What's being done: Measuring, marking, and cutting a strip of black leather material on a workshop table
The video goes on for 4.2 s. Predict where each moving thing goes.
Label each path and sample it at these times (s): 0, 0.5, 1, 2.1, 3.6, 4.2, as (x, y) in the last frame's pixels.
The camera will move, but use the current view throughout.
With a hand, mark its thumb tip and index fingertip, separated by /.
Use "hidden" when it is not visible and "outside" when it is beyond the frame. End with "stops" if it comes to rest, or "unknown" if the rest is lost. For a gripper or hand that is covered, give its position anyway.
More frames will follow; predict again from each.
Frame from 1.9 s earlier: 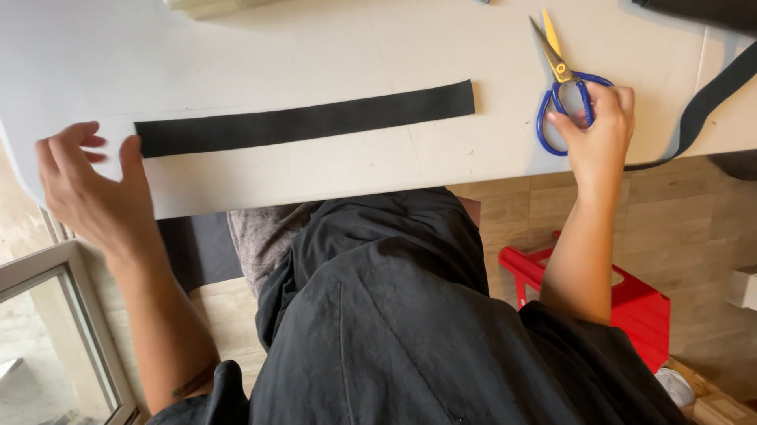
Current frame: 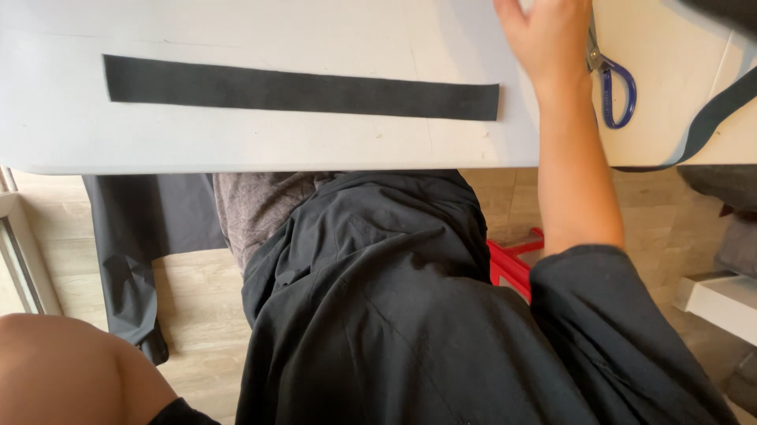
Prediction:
blue-handled scissors: (601, 66) (601, 66) (601, 66) (601, 66) hidden outside
long wooden ruler: hidden hidden outside (328, 96) (325, 100) (283, 101)

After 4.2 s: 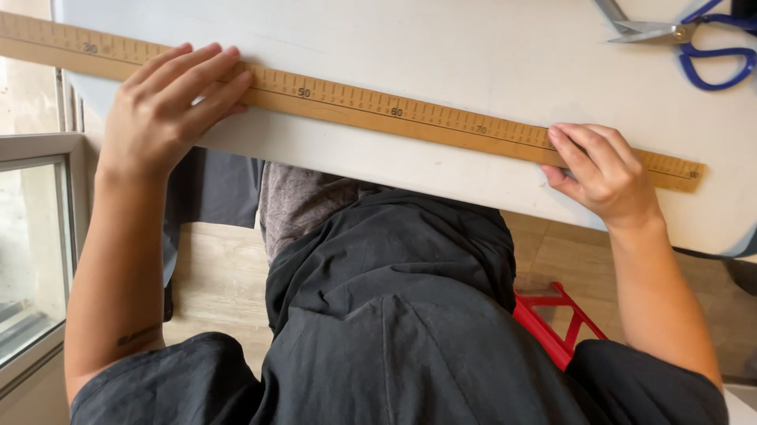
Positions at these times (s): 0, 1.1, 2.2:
long wooden ruler: (337, 103) (433, 121) (409, 137)
silver marking pen: (610, 11) (610, 11) (715, 4)
left hand: (245, 92)/(247, 81) (490, 167)/(500, 156) (495, 181)/(513, 157)
right hand: (539, 165)/(552, 131) (554, 166)/(560, 138) outside

